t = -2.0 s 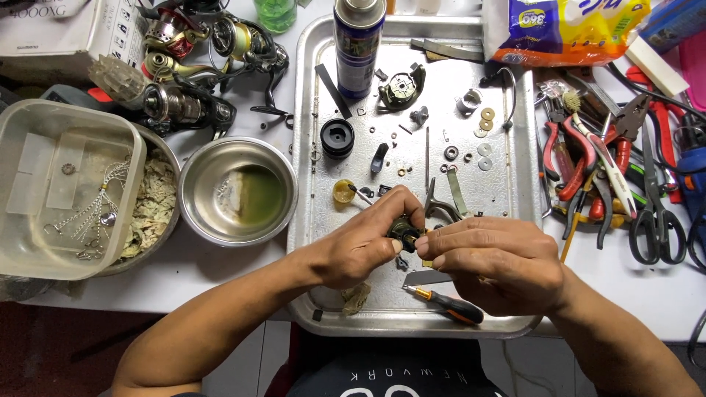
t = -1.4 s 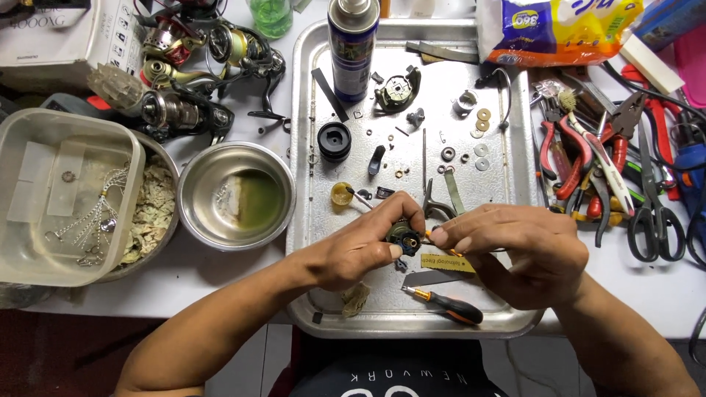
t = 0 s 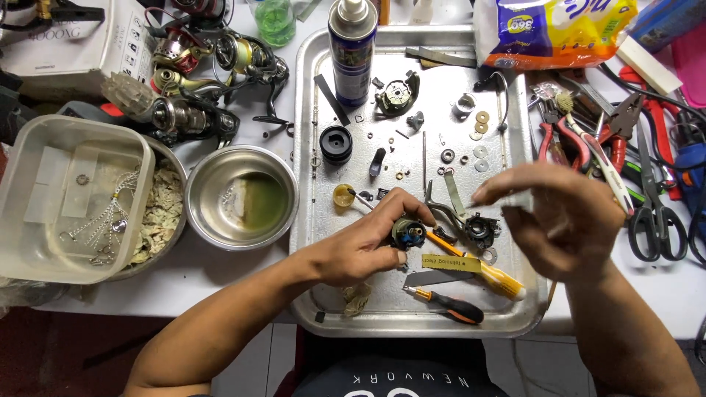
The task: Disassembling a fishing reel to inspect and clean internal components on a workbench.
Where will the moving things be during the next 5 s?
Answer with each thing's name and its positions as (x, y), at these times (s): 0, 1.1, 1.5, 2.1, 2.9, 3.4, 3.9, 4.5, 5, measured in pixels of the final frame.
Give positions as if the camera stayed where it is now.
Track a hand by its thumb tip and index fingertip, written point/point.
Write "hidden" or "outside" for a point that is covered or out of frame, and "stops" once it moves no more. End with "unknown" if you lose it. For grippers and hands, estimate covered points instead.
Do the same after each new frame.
dark fishing reel body with brass shaft and blue part: (408, 234) (407, 222) (405, 224) (400, 225) (400, 227) (400, 225) (400, 223) stops
small grey sandpaper strip: (512, 201) (442, 221) hidden hidden hidden hidden hidden hidden (416, 230)
left hand: (400, 260)/(428, 222) (420, 244)/(431, 205) (419, 245)/(430, 206) (414, 242)/(427, 215) (416, 245)/(423, 220) (416, 247)/(421, 219) (411, 244)/(421, 222) (403, 229)/(407, 201) (403, 234)/(417, 205)
right hand: (503, 204)/(498, 180) (436, 225)/(440, 216) (435, 221)/(442, 221) (429, 227)/(438, 227) (428, 229)/(441, 234) (429, 229)/(440, 230) (429, 233)/(438, 229) (401, 240)/(413, 235) (424, 235)/(419, 228)

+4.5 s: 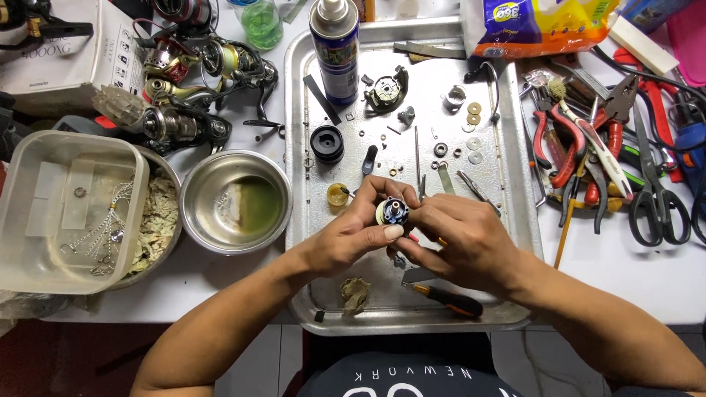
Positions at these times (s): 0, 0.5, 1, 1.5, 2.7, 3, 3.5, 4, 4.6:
dark fishing reel body with brass shaft and blue part: (393, 213) (395, 215) (405, 235) (405, 240) (394, 205) (390, 211) (388, 215) (406, 212) (409, 215)
left hand: (396, 225)/(399, 197) (395, 230)/(409, 201) (406, 250)/(424, 234) (408, 256)/(425, 249) (399, 222)/(405, 192) (398, 225)/(399, 198) (403, 227)/(400, 201) (404, 227)/(412, 194) (407, 228)/(420, 194)
right hand: (394, 237)/(406, 231) (417, 230)/(412, 224) (425, 233)/(429, 230) (418, 240)/(430, 241) (407, 216)/(424, 219) (407, 219)/(421, 221) (406, 220)/(420, 222) (411, 229)/(427, 220) (425, 220)/(426, 214)

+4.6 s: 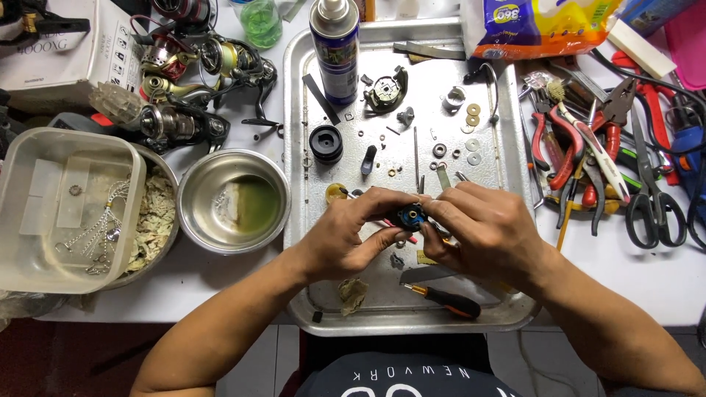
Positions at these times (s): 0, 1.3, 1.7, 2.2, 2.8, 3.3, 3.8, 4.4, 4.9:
dark fishing reel body with brass shaft and blue part: (408, 216) (402, 212) (395, 210) (391, 216) (387, 239) (390, 263) (392, 271) (382, 268) (383, 256)
left hand: (406, 229)/(419, 195) (407, 229)/(413, 195) (406, 225)/(409, 190) (396, 228)/(405, 200) (392, 253)/(399, 247) (384, 272)/(409, 227) (385, 279)/(417, 233) (379, 258)/(414, 231) (379, 249)/(413, 211)
right hand: (424, 221)/(425, 215) (419, 215)/(415, 213) (416, 212)/(407, 208) (410, 217)/(405, 217) (412, 235)/(403, 228) (406, 262)/(387, 239) (405, 264)/(411, 252) (402, 254)/(410, 251) (410, 240)/(406, 241)

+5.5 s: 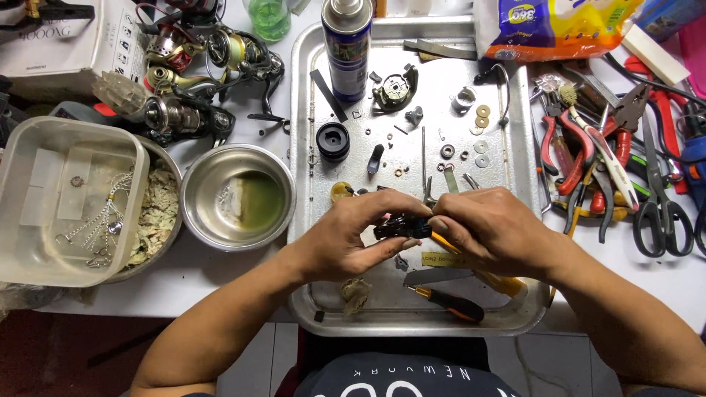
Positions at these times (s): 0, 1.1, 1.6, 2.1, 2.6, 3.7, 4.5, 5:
left hand: (410, 242)/(426, 211) (413, 237)/(425, 215) (412, 233)/(425, 210) (414, 236)/(425, 215) (410, 234)/(426, 222) (408, 255)/(416, 191) (415, 245)/(417, 200) (416, 242)/(417, 201)

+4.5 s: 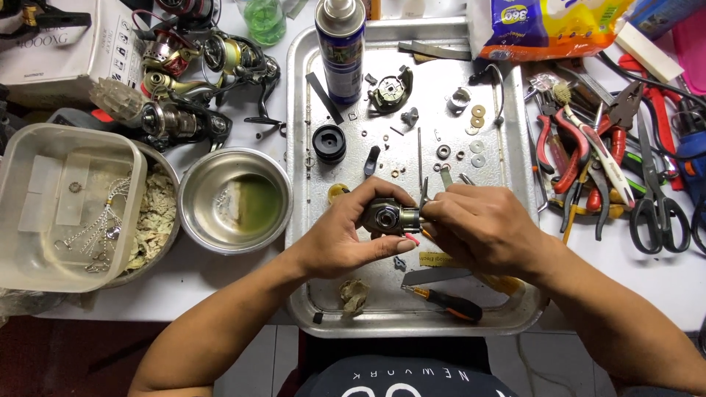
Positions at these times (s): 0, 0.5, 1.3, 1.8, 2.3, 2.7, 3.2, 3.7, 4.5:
small grey sandpaper strip: hidden hidden (427, 217) (432, 218) (437, 220) (453, 231) (449, 230) (446, 229) hidden

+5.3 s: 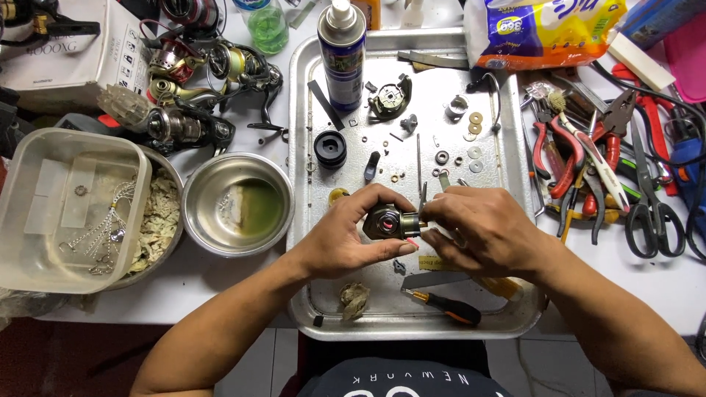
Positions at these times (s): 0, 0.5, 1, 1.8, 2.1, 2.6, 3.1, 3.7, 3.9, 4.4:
dark fishing reel body with brass shaft and blue part: (390, 223) (391, 225) (392, 224) (394, 227) (395, 228) (396, 227) (377, 187) (358, 167) (343, 161) (320, 160)
small grey sandpaper strip: (441, 229) (448, 233) (455, 236) hidden hidden (447, 230) hidden hidden hidden hidden
left hand: (412, 252)/(413, 210) (412, 252)/(413, 209) (412, 249)/(415, 209) (413, 251)/(416, 211) (412, 251)/(416, 212) (411, 251)/(414, 210) (374, 207)/(376, 169) (343, 174)/(361, 144) (327, 161)/(352, 136) (303, 159)/(335, 134)
right hand: (428, 231)/(427, 224) (429, 223)/(428, 228) (430, 230)/(432, 227) (429, 228)/(437, 232) (428, 233)/(433, 232) (425, 238)/(439, 225) (469, 155)/(474, 139) (429, 218)/(423, 207) (416, 237)/(416, 230) (470, 158)/(477, 145)

